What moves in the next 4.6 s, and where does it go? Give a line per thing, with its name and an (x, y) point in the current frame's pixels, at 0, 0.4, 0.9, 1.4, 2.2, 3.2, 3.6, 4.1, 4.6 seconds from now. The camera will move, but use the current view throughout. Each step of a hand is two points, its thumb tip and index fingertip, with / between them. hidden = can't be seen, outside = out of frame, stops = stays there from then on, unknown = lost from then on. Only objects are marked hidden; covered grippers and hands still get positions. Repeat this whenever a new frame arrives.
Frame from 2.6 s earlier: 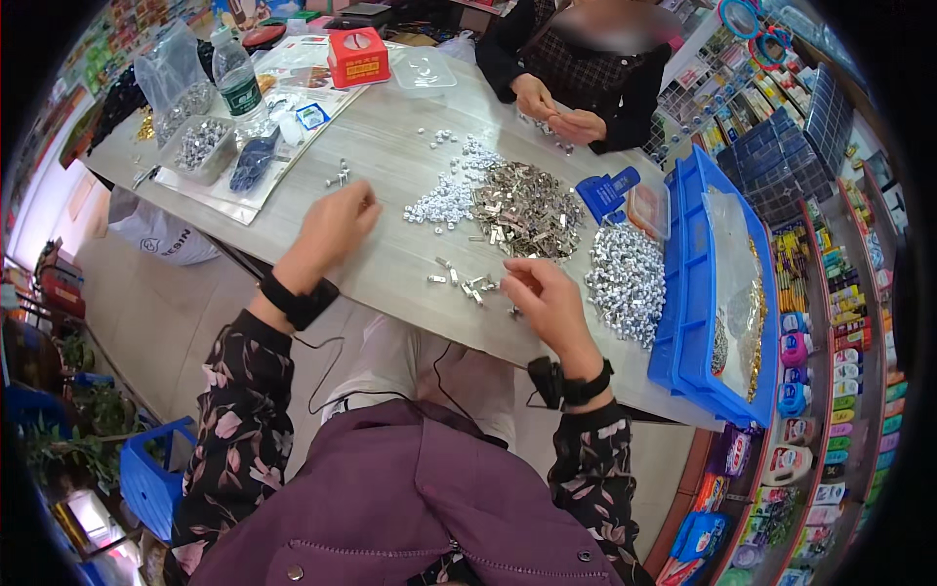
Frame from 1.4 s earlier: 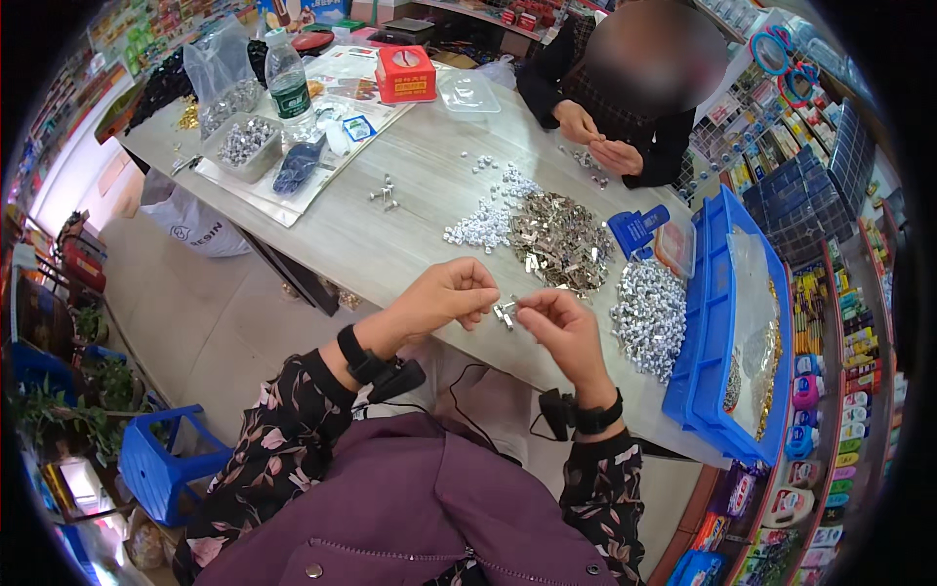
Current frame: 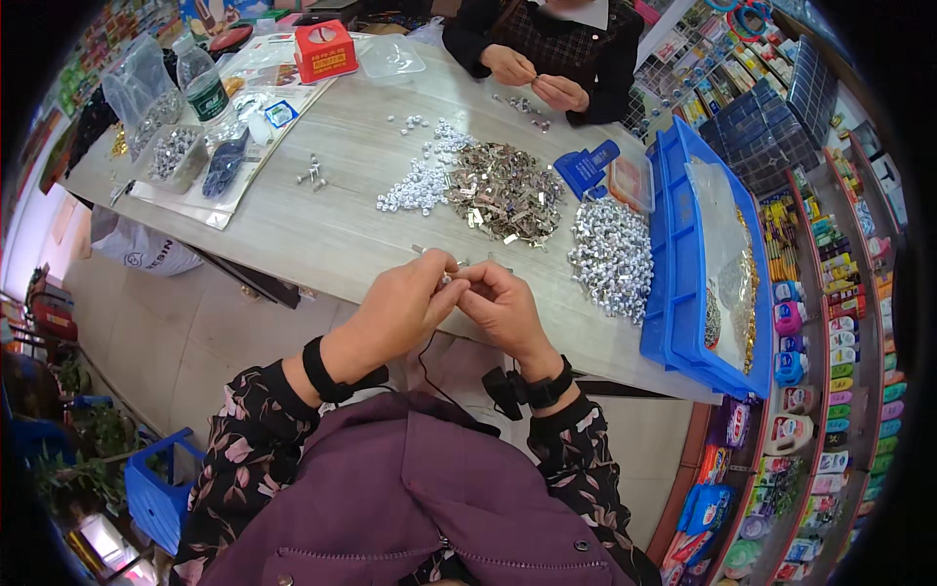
small silver metal clip: hidden hidden (513, 240) (506, 249) (492, 265) (465, 282) hidden hidden hidden
left hand: (458, 285)/(449, 273) (449, 246)/(441, 240) (419, 222)/(416, 219) (413, 223)/(408, 217) (453, 266)/(453, 269) (466, 295)/(458, 280) (401, 220)/(401, 206) stops
right hand: (457, 291)/(455, 280) (459, 266)/(460, 264) (519, 253)/(521, 241) (521, 261)/(526, 256) (506, 271)/(502, 265) (465, 292)/(465, 285) (507, 264)/(512, 251) (528, 258)/(535, 250) (534, 265)/(541, 265)

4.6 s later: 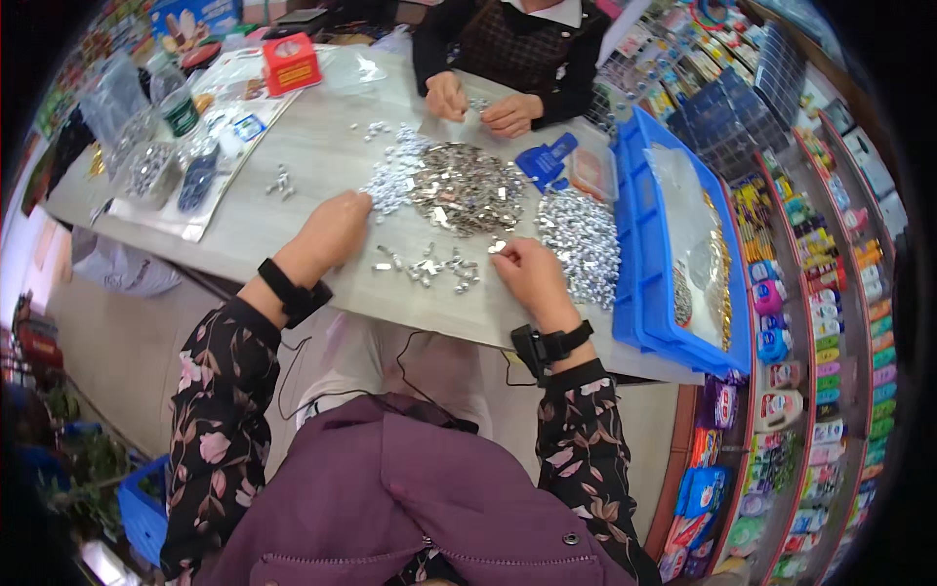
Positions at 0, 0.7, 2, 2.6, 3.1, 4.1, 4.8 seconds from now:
small silver metal clip: (498, 246) (489, 239) (431, 281) hidden hidden hidden hidden
left hand: (361, 223)/(360, 216) (372, 229)/(368, 225) (423, 278)/(426, 276) (424, 264)/(415, 258) (407, 244)/(401, 246) (379, 250)/(376, 246) (428, 271)/(439, 275)
right hand: (499, 260)/(506, 259) (491, 257)/(495, 250) (441, 300)/(442, 287) (424, 281)/(429, 269) (437, 247)/(436, 232) (543, 168)/(540, 171) (446, 286)/(442, 264)

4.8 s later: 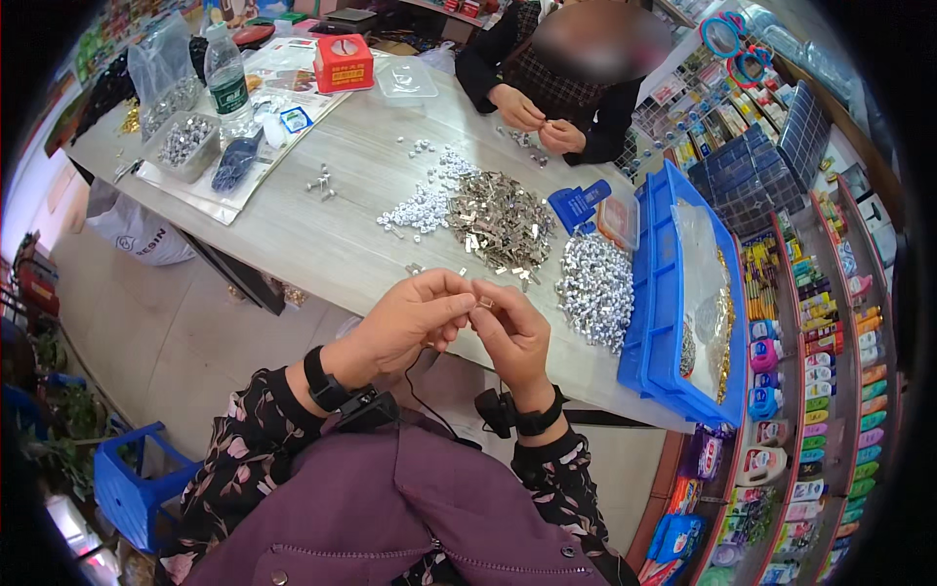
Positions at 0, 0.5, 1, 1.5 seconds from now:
small silver metal clip: (485, 303) (473, 314) (481, 342) (466, 340)
left hand: (464, 295)/(473, 300) (467, 322)/(465, 309) (442, 294)/(446, 296) (448, 295)/(454, 295)
right hand: (477, 311)/(476, 289) (480, 330)/(480, 314) (487, 363)/(495, 355) (469, 352)/(475, 345)

